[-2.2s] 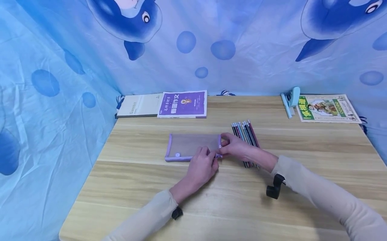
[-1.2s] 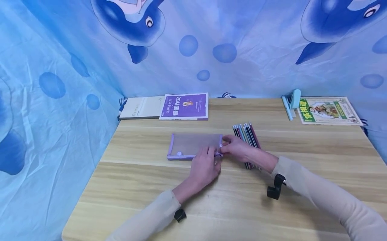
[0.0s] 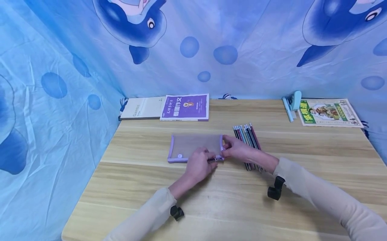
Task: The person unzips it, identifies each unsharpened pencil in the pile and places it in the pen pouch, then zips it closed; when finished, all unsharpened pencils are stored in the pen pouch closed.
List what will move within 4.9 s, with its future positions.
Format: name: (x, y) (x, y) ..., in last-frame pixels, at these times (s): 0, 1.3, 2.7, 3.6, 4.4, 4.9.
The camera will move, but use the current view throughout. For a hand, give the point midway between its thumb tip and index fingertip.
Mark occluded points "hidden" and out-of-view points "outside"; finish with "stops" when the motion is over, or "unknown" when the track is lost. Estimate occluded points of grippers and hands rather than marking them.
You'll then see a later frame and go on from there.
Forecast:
purple mesh pen pouch: (196, 148) (198, 147) (195, 156) (194, 157) (195, 156) (197, 155)
black and gold striped pencil: hidden hidden (241, 151) (235, 151) (215, 148) (208, 147)
left hand: (214, 162) (174, 161) (193, 151) (195, 150) (197, 146) (200, 144)
right hand: (219, 146) (221, 143) (236, 144) (231, 147) (214, 140) (206, 147)

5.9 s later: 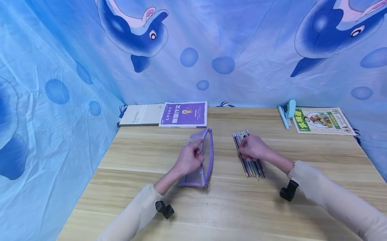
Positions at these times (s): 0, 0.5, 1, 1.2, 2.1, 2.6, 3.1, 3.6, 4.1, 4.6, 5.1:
red striped pencil: hidden hidden (240, 156) (240, 156) (224, 151) (211, 151) (209, 154) hidden hidden hidden hidden
right hand: (237, 151) (238, 151) (238, 152) (237, 152) (222, 144) (209, 149) (207, 153) (217, 149) (241, 148) (243, 149) (241, 152)

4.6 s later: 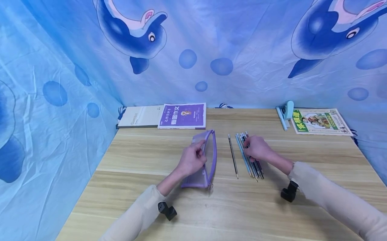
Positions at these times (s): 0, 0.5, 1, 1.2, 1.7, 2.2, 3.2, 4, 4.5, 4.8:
yellow pencil: hidden (246, 156) (242, 156) (240, 153) (222, 147) (212, 151) hidden hidden hidden hidden
right hand: (242, 150) (239, 153) (239, 155) (238, 153) (222, 140) (211, 148) (217, 147) (246, 150) (244, 151) (244, 153)

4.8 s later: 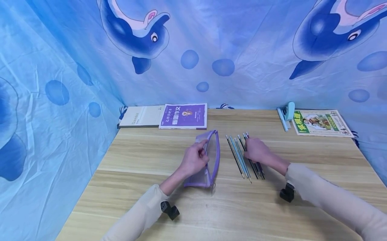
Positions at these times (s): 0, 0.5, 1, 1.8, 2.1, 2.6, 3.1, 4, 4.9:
dark gray pencil: (251, 157) (247, 156) (249, 156) (232, 152) (223, 152) (214, 151) (210, 153) hidden hidden
right hand: (245, 154) (243, 154) (243, 154) (230, 145) (221, 144) (213, 145) (210, 151) (245, 146) (249, 150)

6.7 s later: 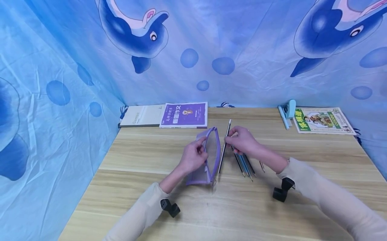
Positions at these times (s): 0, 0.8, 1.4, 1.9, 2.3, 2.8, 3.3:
purple mesh pen pouch: (204, 157) (204, 157) (205, 159) (203, 165) (200, 152) (198, 150) (205, 147)
black striped pencil: (224, 149) (211, 152) hidden hidden hidden hidden hidden
left hand: (202, 147) (202, 146) (202, 147) (201, 155) (169, 147) (169, 156) (171, 157)
right hand: (224, 139) (211, 148) (223, 139) (221, 144) (222, 137) (219, 137) (167, 150)

